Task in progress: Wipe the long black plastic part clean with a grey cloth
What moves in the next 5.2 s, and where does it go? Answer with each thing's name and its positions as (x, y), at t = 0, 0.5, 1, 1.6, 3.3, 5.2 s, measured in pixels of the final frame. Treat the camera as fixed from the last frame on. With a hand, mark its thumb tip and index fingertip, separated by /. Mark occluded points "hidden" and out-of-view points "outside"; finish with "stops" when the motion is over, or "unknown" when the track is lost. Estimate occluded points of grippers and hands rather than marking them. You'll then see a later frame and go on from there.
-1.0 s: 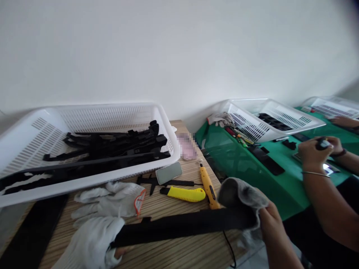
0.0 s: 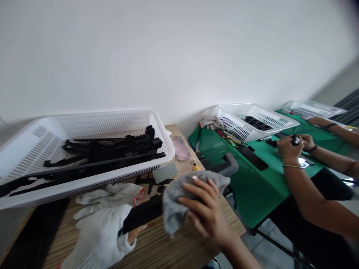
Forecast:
long black plastic part: (170, 209) (166, 204) (170, 209) (172, 226) outside (156, 234)
grey cloth: (188, 194) (199, 188) (155, 217) (175, 214) (155, 199) (155, 199)
right hand: (184, 211)/(173, 202) (194, 198)/(185, 185) (149, 226)/(157, 194) (169, 217)/(182, 187) (197, 194)/(196, 175) (180, 149)/(180, 144)

